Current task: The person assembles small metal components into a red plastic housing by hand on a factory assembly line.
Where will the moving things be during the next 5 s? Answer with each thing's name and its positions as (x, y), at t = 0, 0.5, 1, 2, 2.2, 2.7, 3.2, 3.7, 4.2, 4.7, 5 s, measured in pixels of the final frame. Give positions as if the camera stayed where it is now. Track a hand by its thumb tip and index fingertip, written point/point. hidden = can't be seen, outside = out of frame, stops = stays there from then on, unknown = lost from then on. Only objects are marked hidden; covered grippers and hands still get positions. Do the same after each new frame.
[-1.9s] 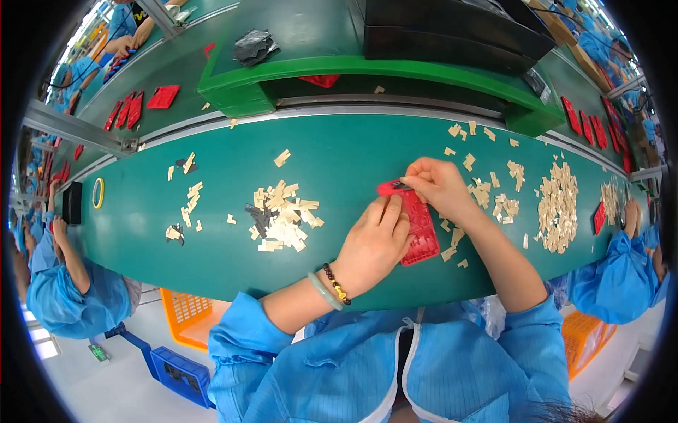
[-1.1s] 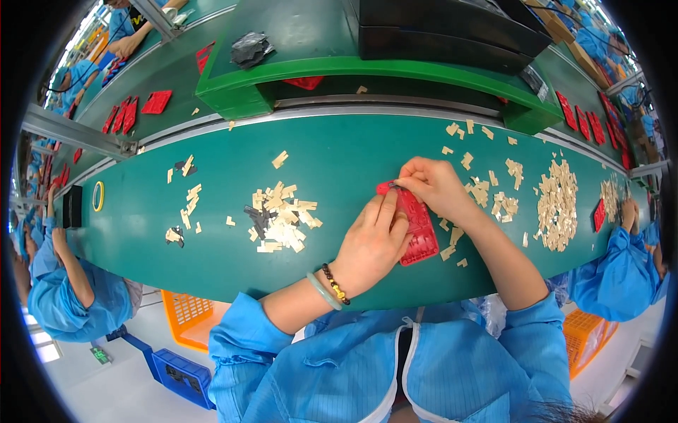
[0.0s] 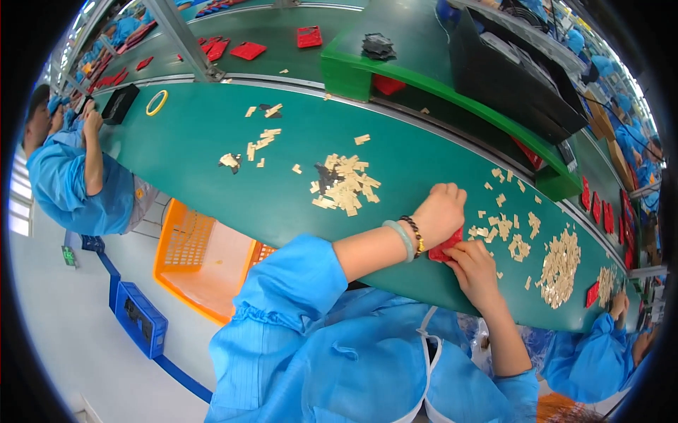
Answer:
red plastic housing: (445, 241) (431, 161) (515, 141) hidden hidden hidden hidden hidden hidden hidden hidden
red plastic housing with dark patch: hidden hidden hidden (436, 224) (448, 211) stops
small black adhesive strip: hidden hidden hidden (440, 205) (453, 215) (438, 216) hidden hidden hidden hidden hidden
small black adhesive strip: hidden hidden hidden hidden hidden hidden hidden hidden (448, 206) (450, 236) (398, 215)
left hand: (447, 216)/(444, 210) (344, 201)/(346, 161) (350, 176)/(348, 167) (433, 200)/(438, 201) (445, 216)/(447, 215) (425, 215)/(428, 213) (368, 173)/(372, 162) (368, 154)/(371, 152) (440, 206)/(442, 208) (446, 238)/(453, 234) (394, 225)/(397, 205)
right hand: (448, 267)/(448, 255) (437, 204)/(433, 187) (508, 145)/(507, 132) (433, 225)/(443, 201) (456, 221)/(461, 213) (474, 225)/(475, 218) (466, 258)/(477, 229) (508, 231)/(526, 212) (452, 213)/(459, 189) (451, 239)/(448, 233) (482, 236)/(489, 230)

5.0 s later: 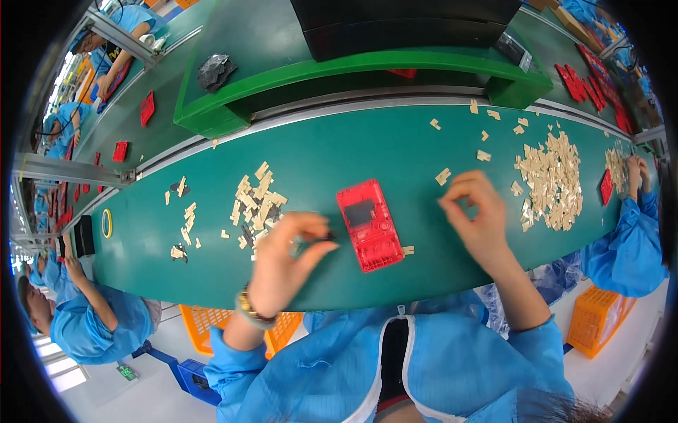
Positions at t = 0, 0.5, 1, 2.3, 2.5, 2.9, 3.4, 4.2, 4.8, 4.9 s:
small black adhesive strip: (329, 237) (381, 257) (367, 213) (363, 189) (362, 188) (368, 201) (369, 182) (367, 188) hidden hidden
left hand: (331, 248)/(321, 229) (369, 265)/(374, 258) (352, 238)/(364, 219) (369, 234)/(368, 210) (370, 234)/(370, 207) (356, 213)/(350, 199) (344, 208)/(336, 186) (368, 239)/(364, 216) (381, 219)/(375, 197) (384, 206)/(378, 191)
right hand: (444, 204)/(449, 197) (382, 268)/(397, 251) (422, 242)/(424, 225) (368, 187)/(373, 189) (367, 185)/(372, 188) (376, 202)/(372, 195) (374, 181)/(382, 182) (372, 184)/(377, 186) (389, 193)/(386, 184) (396, 188)/(392, 178)

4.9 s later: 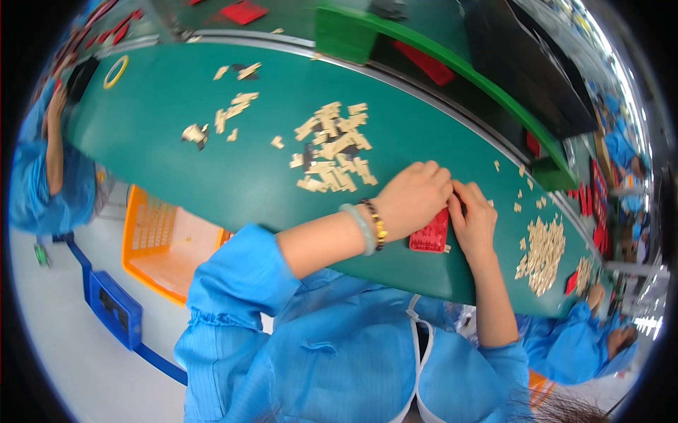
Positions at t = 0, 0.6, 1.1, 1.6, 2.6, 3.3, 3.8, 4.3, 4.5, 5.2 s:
red plastic housing with dark patch: (432, 222) (438, 215) (398, 63) (395, 70) stops
red plastic housing: hidden hidden hidden (450, 183) (446, 205) (446, 205) (446, 205) (446, 205) (446, 205) (440, 219)
small black adhesive strip: hidden hidden hidden (319, 112) (386, 163) (444, 204) (452, 221) (459, 237) (459, 222) (457, 182)
left hand: (436, 203)/(438, 188) (433, 202)/(435, 159) (346, 164)/(342, 151) (311, 107)/(311, 105) (368, 163)/(366, 151) (428, 214)/(429, 216) (453, 256)/(471, 243) (445, 239)/(458, 235) (445, 227)/(463, 221) (421, 226)/(438, 209)
right hand: (450, 194)/(452, 185) (436, 249)/(443, 238) (418, 87)/(420, 60) (435, 219)/(431, 204) (408, 166)/(411, 165) (447, 224)/(461, 206) (484, 216)/(497, 208) (454, 245)/(470, 239) (452, 251)/(467, 245) (466, 181)/(462, 186)

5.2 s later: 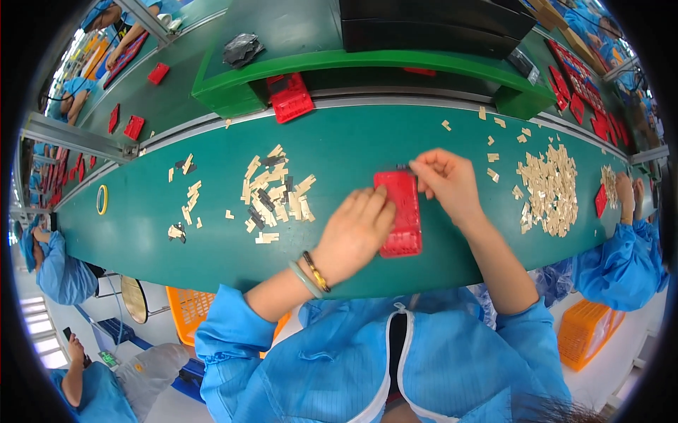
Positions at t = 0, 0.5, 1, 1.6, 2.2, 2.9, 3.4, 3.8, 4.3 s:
red plastic housing: (398, 214) (407, 221) (412, 217) (430, 227) (485, 84) hidden hidden hidden hidden
red plastic housing: hidden hidden hidden hidden hidden (407, 83) (407, 83) (407, 80) (407, 175)
small black adhesive strip: (403, 167) (397, 184) (406, 179) hidden hidden hidden hidden hidden hidden
left hand: (387, 226)/(393, 204) (397, 233)/(394, 216) (406, 224)/(403, 209) (422, 197)/(416, 191) (319, 166)/(313, 139) (313, 73)/(309, 55) (409, 145)/(421, 144) (304, 160)/(296, 169) (312, 191)/(310, 185)
right hand: (411, 162)/(411, 169) (402, 178)/(403, 182) (416, 184)/(417, 175) (436, 247)/(430, 234) (449, 84)/(456, 70) (507, 80)/(514, 58) (454, 149)/(445, 117) (409, 122)/(398, 86) (446, 180)/(435, 151)

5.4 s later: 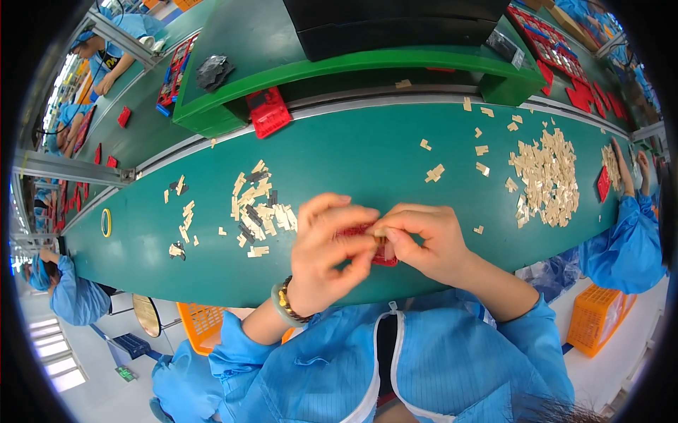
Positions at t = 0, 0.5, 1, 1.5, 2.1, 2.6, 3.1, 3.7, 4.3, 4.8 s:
red plastic housing: (371, 239) (371, 239) (371, 239) (371, 239) (366, 232) (370, 231) (370, 231) (370, 232) (379, 251) (354, 180)
small black adhesive strip: (378, 236) (387, 250) (385, 246) (372, 220) (361, 197) (368, 199) (366, 201) (369, 194) hidden hidden
left hand: (367, 242)/(369, 232) (374, 261)/(382, 245) (373, 259)/(378, 243) (356, 216)/(359, 203) (362, 242)/(365, 219) (371, 253)/(367, 222) (372, 251)/(367, 223) (370, 245)/(368, 221) (386, 212)/(378, 201) (269, 203)/(252, 181)
right hand: (381, 238)/(373, 231) (392, 278)/(388, 263) (389, 259)/(398, 247) (428, 217)/(432, 201) (367, 191)/(371, 192) (371, 195)/(375, 196) (370, 196)/(374, 198) (383, 212)/(379, 198) (404, 267)/(397, 254) (392, 217)/(384, 210)

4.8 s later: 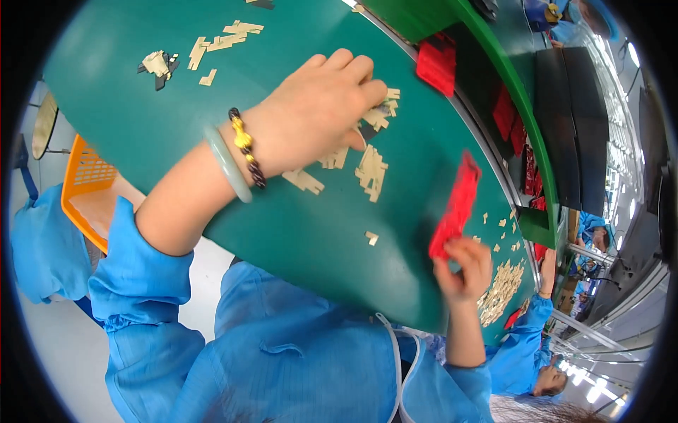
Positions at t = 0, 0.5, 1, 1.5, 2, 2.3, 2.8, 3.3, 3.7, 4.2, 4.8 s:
red plastic housing: (457, 207) (519, 163) hidden hidden hidden hidden hidden hidden hidden hidden hidden
red plastic housing: hidden hidden (448, 243) (448, 243) (448, 243) (448, 243) (448, 243) (448, 243) (443, 250) (428, 255) (427, 255)
small black adhesive strip: hidden hidden (476, 251) (471, 286) (467, 288) (463, 285) (467, 284) (483, 254) (493, 234) (442, 218) (438, 217)
left hand: (352, 132)/(373, 97) (375, 94)/(385, 86) (479, 245)/(474, 243) (462, 286)/(471, 284) (455, 289)/(466, 290) (457, 286)/(467, 285) (454, 289)/(473, 284) (462, 262)/(487, 265) (438, 235)/(465, 236) (413, 257)/(435, 236) (410, 252)/(437, 239)
right hand: (432, 250)/(445, 246) (506, 169)/(513, 160) (448, 272)/(470, 254) (469, 286)/(481, 280) (472, 285)/(482, 277) (457, 286)/(466, 282) (457, 292)/(472, 288) (465, 282)/(487, 273) (498, 237)/(498, 239) (448, 218)/(446, 223) (447, 216)/(445, 220)

